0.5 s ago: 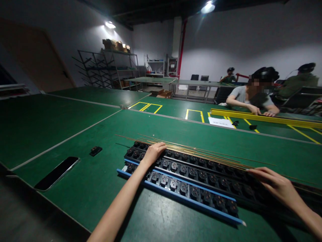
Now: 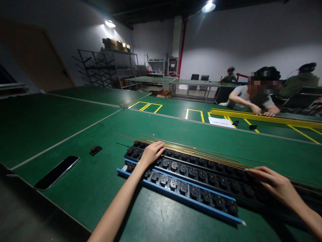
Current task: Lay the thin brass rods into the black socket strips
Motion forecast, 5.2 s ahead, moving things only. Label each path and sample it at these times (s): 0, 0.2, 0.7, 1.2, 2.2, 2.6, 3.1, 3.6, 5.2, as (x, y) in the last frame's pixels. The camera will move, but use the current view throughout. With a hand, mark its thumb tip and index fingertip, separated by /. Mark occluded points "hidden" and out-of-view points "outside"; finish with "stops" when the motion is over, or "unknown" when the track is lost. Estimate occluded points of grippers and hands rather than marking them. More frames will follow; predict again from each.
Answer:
thin brass rod: (194, 155) (194, 154) (193, 154) (193, 153) (193, 154) (192, 154) (190, 153) (197, 154) (201, 153)
left hand: (163, 149)/(165, 144) (155, 147)/(156, 140) (154, 151)/(155, 143) stops
right hand: (257, 179)/(248, 172) (256, 179)/(247, 172) (253, 177)/(245, 171) (251, 176)/(244, 170) (251, 173)/(244, 170) (250, 172)/(244, 169) (251, 172)/(243, 170) (251, 171)/(245, 170) outside

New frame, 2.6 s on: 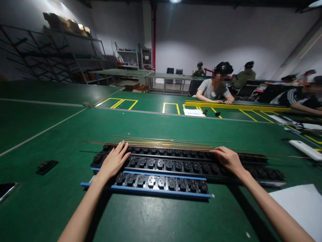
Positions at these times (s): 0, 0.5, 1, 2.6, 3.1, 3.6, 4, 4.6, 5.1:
thin brass rod: (169, 148) (165, 147) (172, 147) (176, 146) stops
right hand: (215, 154)/(211, 152) (215, 154)/(210, 153) (215, 152)/(211, 153) (278, 153)/(276, 155) (269, 154)/(274, 158) (268, 154)/(272, 159) (268, 155)/(273, 160) (269, 155)/(274, 160) (271, 154)/(276, 159)

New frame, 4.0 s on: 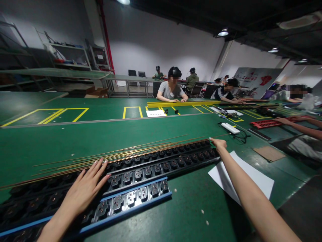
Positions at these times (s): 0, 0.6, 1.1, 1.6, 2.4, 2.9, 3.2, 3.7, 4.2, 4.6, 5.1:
thin brass rod: (136, 153) (137, 153) (137, 154) (138, 154) (135, 155) (131, 159) (130, 159) stops
left hand: (105, 178)/(107, 163) (104, 178)/(107, 163) (106, 178)/(106, 163) (106, 178)/(107, 163) (107, 178)/(106, 162) (106, 179)/(105, 163) (106, 180)/(104, 164) (51, 186)/(45, 173) (58, 188)/(52, 176) (58, 188)/(55, 175) (56, 191)/(65, 178)
right hand: (210, 139)/(213, 142) (210, 139)/(214, 142) (211, 138)/(214, 141) (183, 142)/(183, 141) (174, 147)/(174, 149) (174, 150)/(173, 150) stops

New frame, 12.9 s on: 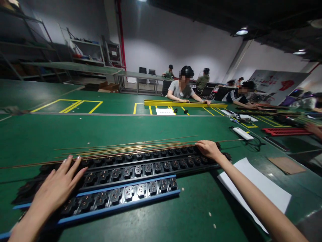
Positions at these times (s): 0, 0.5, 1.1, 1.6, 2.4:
right hand: (198, 146)/(195, 146) (201, 147)/(199, 146) (201, 147)/(198, 145) (196, 143)/(193, 141) (186, 145)/(184, 144)

